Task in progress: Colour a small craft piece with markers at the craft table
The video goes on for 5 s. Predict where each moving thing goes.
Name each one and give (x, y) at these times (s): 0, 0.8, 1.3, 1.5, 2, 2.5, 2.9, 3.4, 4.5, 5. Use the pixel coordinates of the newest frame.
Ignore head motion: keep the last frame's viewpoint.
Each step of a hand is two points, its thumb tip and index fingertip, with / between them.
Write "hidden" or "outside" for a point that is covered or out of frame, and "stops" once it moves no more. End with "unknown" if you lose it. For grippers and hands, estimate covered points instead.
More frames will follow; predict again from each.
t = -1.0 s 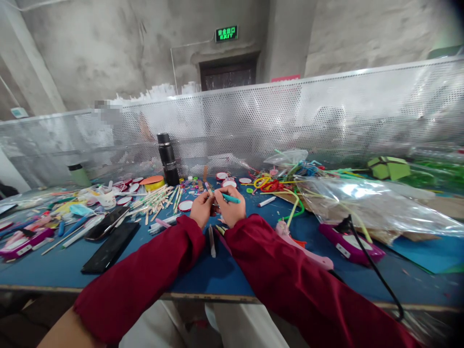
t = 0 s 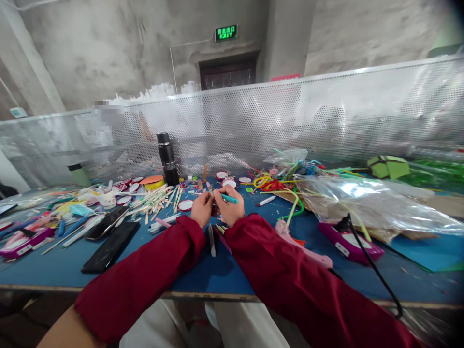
teal marker: (228, 198) (228, 197) (228, 198) (228, 197) (230, 194) (237, 191) (230, 192) (227, 195) stops
right hand: (216, 191)/(218, 197) (216, 191)/(218, 197) (216, 191)/(218, 197) (216, 191)/(218, 197) (220, 187)/(221, 193) (229, 183)/(228, 182) (221, 190)/(222, 194) stops

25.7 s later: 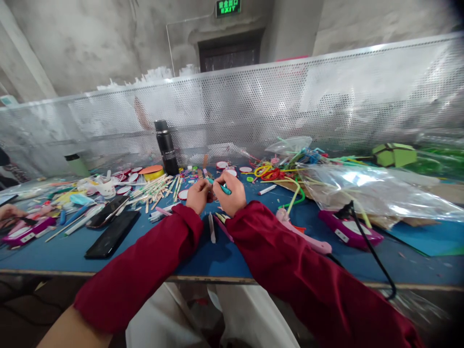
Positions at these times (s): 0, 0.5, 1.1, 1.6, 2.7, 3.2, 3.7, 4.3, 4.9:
teal marker: (221, 185) (222, 185) (224, 183) (224, 182) (232, 178) (233, 177) (225, 183) stops
small craft stick: (207, 177) (207, 177) (208, 178) (207, 177) (212, 183) (213, 184) (209, 182) (208, 187) (209, 187)
left hand: (214, 183)/(210, 189) (215, 183)/(212, 188) (213, 183)/(213, 186) (213, 183)/(214, 186) (220, 186)/(219, 190) (221, 190)/(219, 190) (217, 188)/(214, 189) (213, 192)/(213, 192) (217, 190)/(213, 193)
right hand: (216, 183)/(217, 188) (218, 182)/(219, 186) (219, 181)/(221, 184) (220, 180)/(223, 184) (224, 179)/(227, 180) (224, 179)/(226, 179) (221, 180)/(223, 185) stops

